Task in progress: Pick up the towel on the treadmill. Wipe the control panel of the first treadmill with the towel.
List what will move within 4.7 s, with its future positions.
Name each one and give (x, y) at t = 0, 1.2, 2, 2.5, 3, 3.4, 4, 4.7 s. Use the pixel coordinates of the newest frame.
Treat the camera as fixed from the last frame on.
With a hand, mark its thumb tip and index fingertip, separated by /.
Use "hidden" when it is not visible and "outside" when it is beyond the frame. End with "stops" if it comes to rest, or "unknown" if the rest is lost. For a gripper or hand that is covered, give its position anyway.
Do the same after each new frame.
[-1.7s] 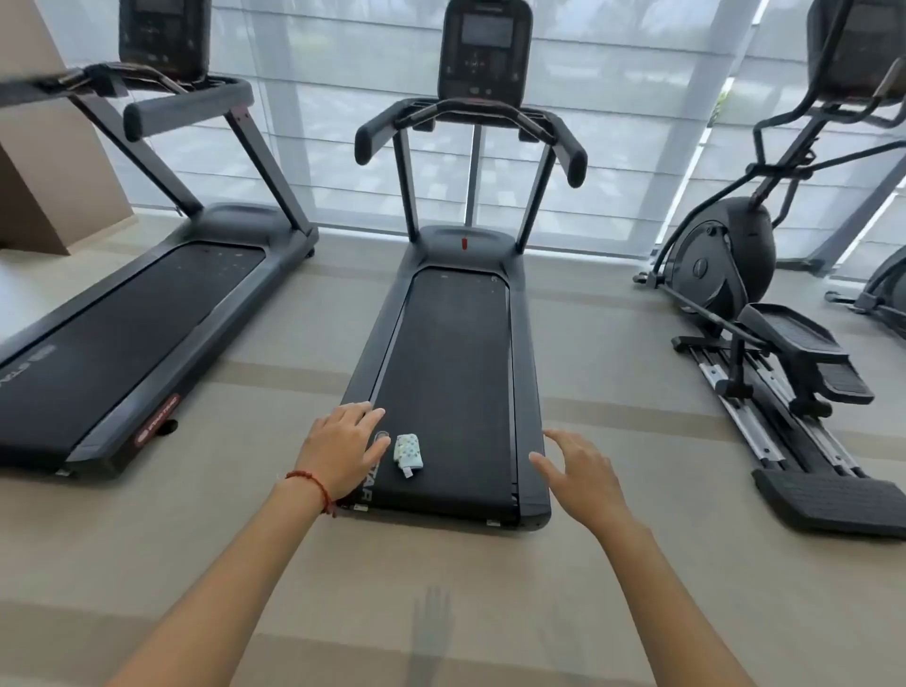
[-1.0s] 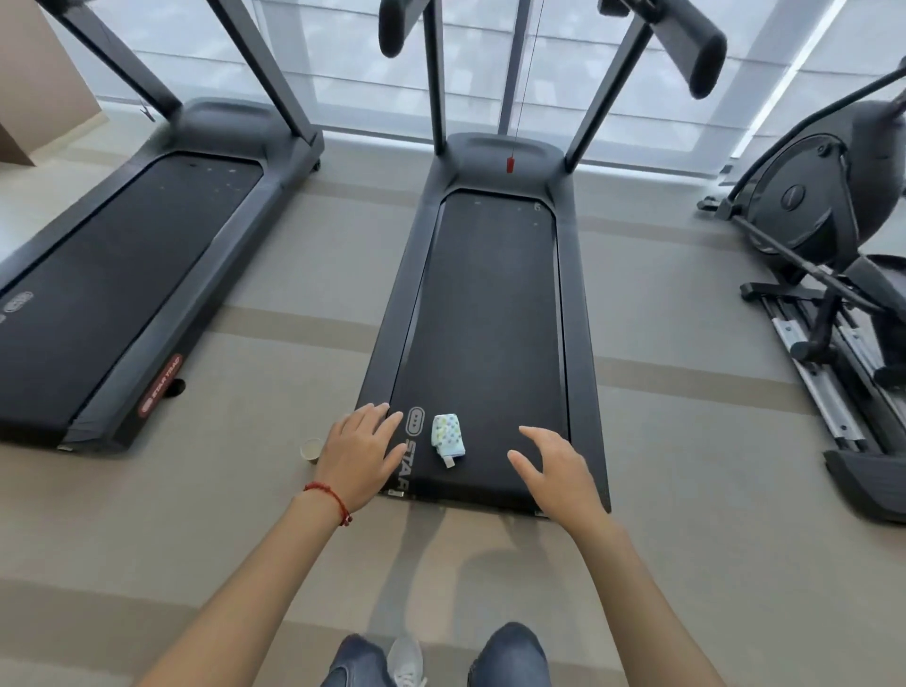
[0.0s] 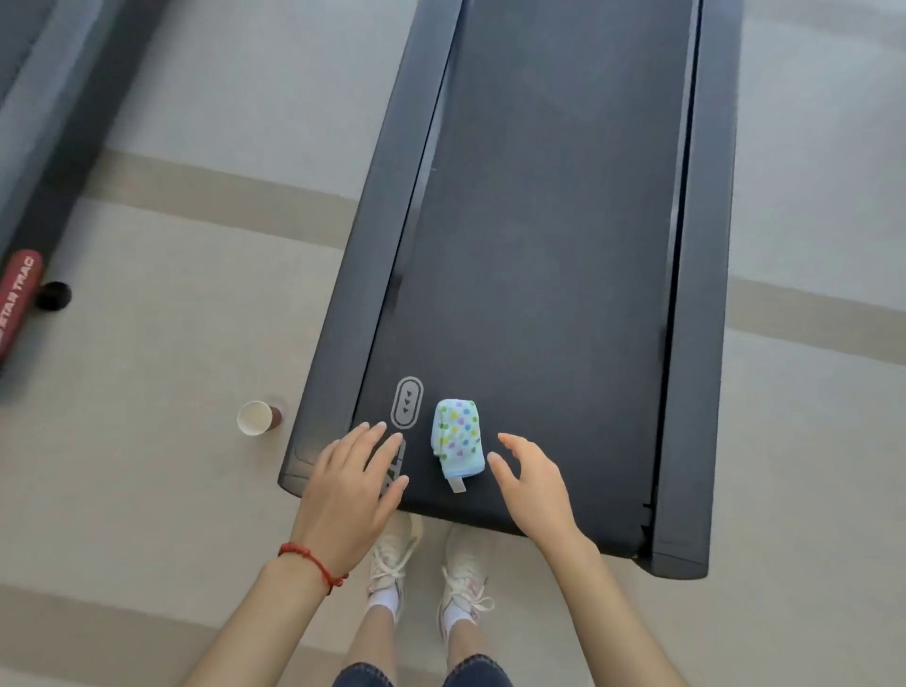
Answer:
light blue polka-dot towel: (457, 438) (450, 439) (422, 482) outside outside outside outside outside
left hand: (405, 455)/(393, 446) (406, 446)/(398, 438) (227, 471)/(238, 430) outside unknown
right hand: (493, 451)/(498, 429) (450, 417)/(453, 426) (406, 406)/(415, 428) outside outside unknown

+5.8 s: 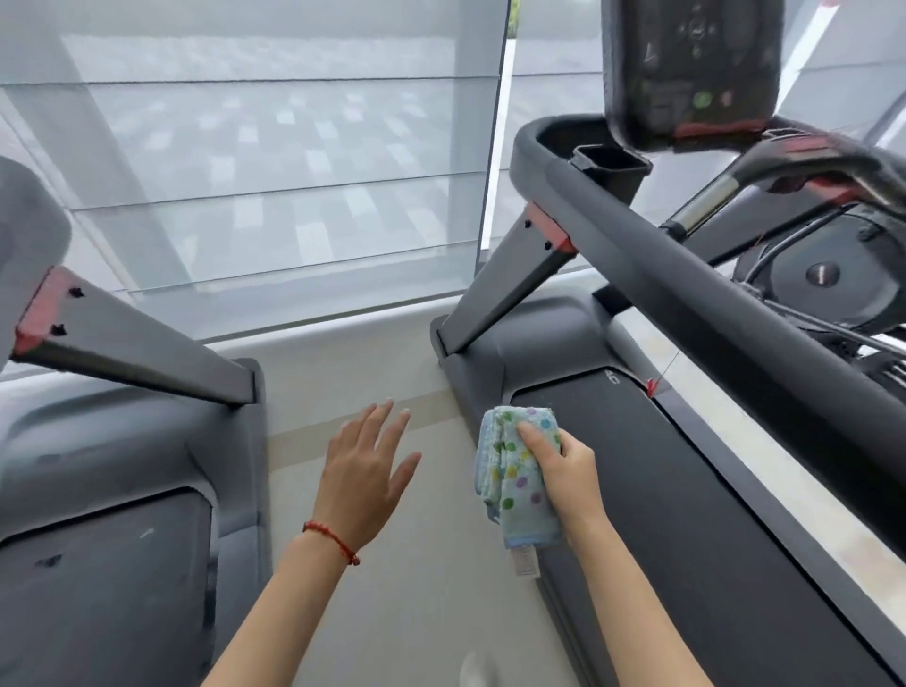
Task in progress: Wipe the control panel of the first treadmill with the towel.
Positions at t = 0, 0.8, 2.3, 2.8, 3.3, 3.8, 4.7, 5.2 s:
light blue polka-dot towel: (518, 475) (558, 169) outside outside outside outside outside outside
left hand: (418, 438)/(403, 422) (507, 168)/(498, 153) outside outside stops
right hand: (517, 425)/(515, 441) (568, 129)/(563, 143) outside outside outside outside outside outside

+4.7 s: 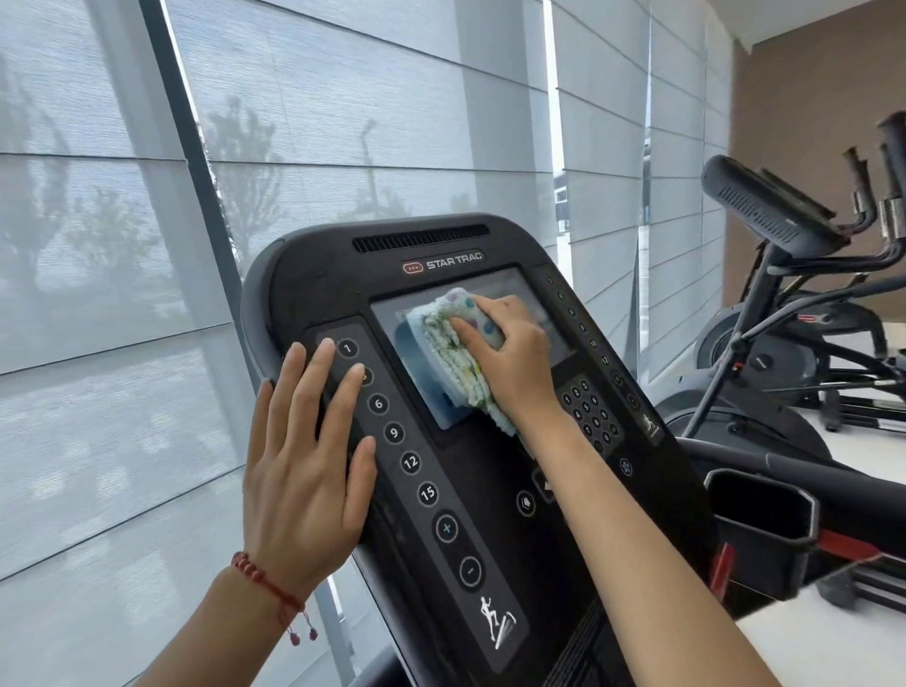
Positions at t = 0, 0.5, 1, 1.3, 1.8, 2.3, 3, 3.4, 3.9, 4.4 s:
light blue polka-dot towel: (456, 351) (539, 323) (441, 391) (350, 403) (329, 313) (390, 514) (502, 499) (530, 440) (572, 428) (543, 452)
left hand: (363, 424)/(354, 364) (361, 424)/(354, 364) (367, 427)/(350, 359) (301, 388)/(274, 328) (290, 401)/(260, 336) (294, 410)/(269, 350) (386, 446)/(380, 394) (385, 447)/(381, 393) (411, 463)/(396, 405) (404, 461)/(397, 406)
right hand: (451, 319)/(466, 296) (544, 291)/(546, 295) (436, 345)/(449, 326) (343, 353)/(361, 323) (318, 268)/(332, 240) (384, 467)/(402, 413) (502, 452)/(515, 420) (529, 399)/(536, 377) (577, 389)/(580, 377) (548, 420)/(553, 400)

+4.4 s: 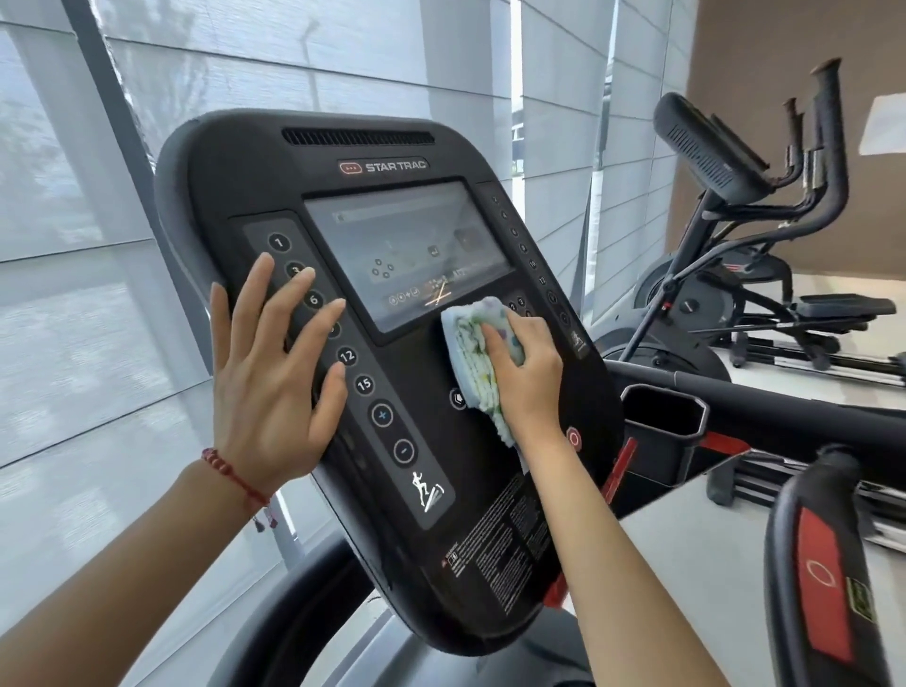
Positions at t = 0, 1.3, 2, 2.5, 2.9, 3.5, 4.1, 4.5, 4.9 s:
light blue polka-dot towel: (478, 357) (442, 455) (592, 376) (495, 474) (575, 371) (476, 188) (580, 335) (471, 337) (332, 416)
left hand: (341, 353)/(334, 304) (337, 352)/(331, 302) (338, 355)/(332, 303) (340, 354)/(331, 306) (335, 320)/(330, 274) (327, 287)/(332, 275) (318, 307)/(339, 280) (320, 307)/(340, 281) (299, 304)/(303, 261)
right hand: (483, 326)/(491, 311) (420, 444)/(459, 384) (587, 351)/(610, 349) (481, 453)/(521, 414) (580, 336)/(601, 344) (478, 146)/(499, 166) (577, 302)/(594, 307) (458, 307)/(488, 284) (300, 406)/(355, 342)

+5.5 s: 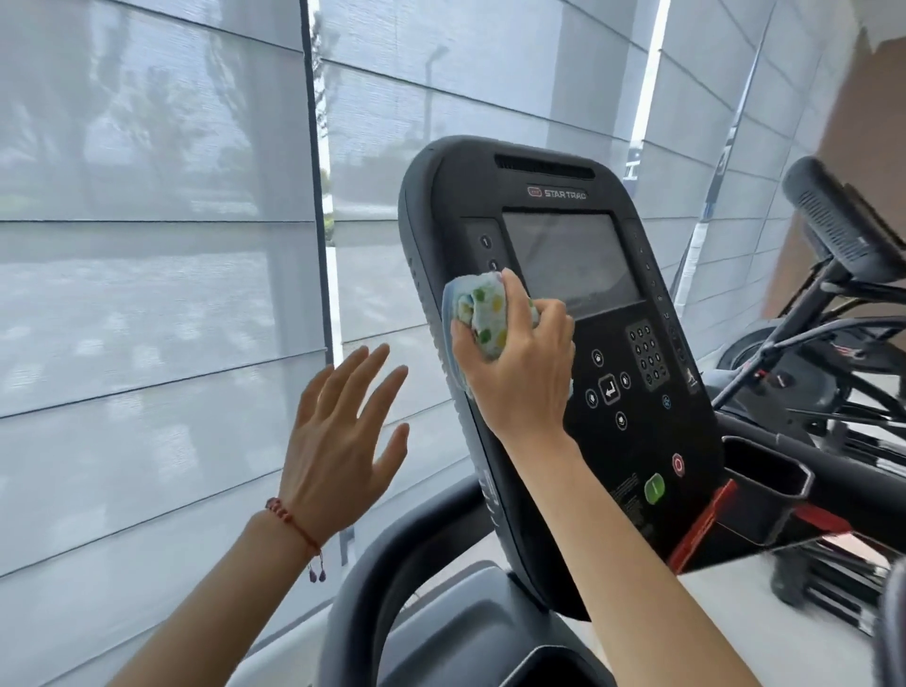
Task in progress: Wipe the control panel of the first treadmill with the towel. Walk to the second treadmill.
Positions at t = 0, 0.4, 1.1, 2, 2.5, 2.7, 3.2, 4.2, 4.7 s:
light blue polka-dot towel: (481, 323) (529, 482) outside hidden hidden hidden hidden hidden hidden
left hand: (404, 415)/(398, 367) (420, 525)/(405, 467) outside unknown
right hand: (461, 317)/(506, 276) (506, 479)/(553, 430) outside/(538, 589) unknown

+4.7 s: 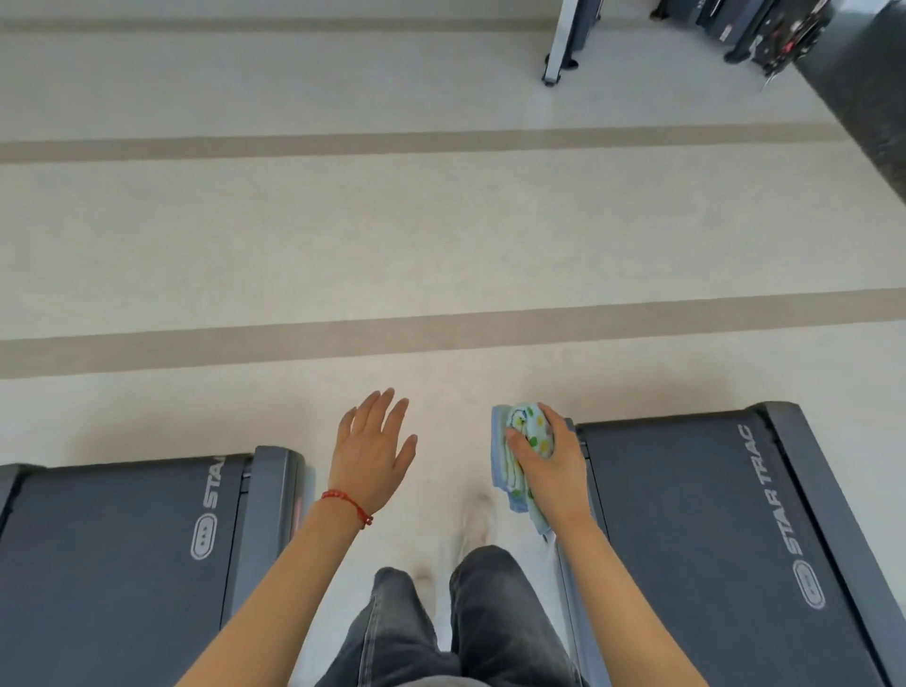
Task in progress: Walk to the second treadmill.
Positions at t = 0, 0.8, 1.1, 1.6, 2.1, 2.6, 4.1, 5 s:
light blue polka-dot towel: (520, 458) (561, 207) (575, 171) (674, 165) (781, 163) (857, 167) outside outside
left hand: (411, 435)/(399, 414) (491, 177)/(479, 185) (520, 125)/(508, 145) (626, 127)/(619, 136) (742, 119)/(735, 129) (843, 119)/(835, 132) outside outside
right hand: (511, 428)/(535, 401) (557, 186)/(574, 182) (576, 152)/(594, 155) (683, 148)/(697, 159) (798, 150)/(809, 164) (881, 158)/(887, 179) outside outside

